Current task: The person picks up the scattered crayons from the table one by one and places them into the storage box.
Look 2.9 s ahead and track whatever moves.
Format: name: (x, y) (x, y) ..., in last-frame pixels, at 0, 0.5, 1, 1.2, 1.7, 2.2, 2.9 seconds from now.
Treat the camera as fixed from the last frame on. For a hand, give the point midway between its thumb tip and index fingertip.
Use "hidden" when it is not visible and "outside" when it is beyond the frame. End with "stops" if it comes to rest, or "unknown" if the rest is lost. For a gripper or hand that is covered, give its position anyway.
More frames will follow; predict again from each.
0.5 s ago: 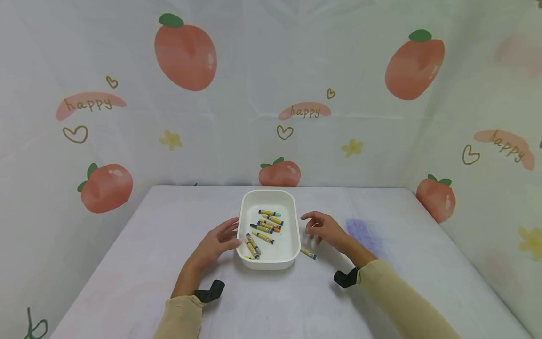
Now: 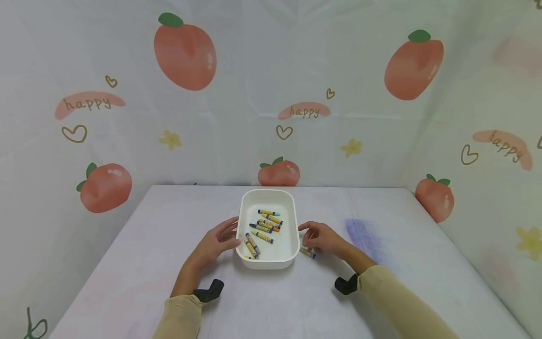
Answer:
white crayon with yellow wrapper: (307, 252) (307, 252) (311, 246) (314, 243) (313, 228) (308, 219) (291, 216)
right hand: (298, 240) (297, 246) (305, 242) (307, 238) (308, 222) (303, 212) (285, 208)

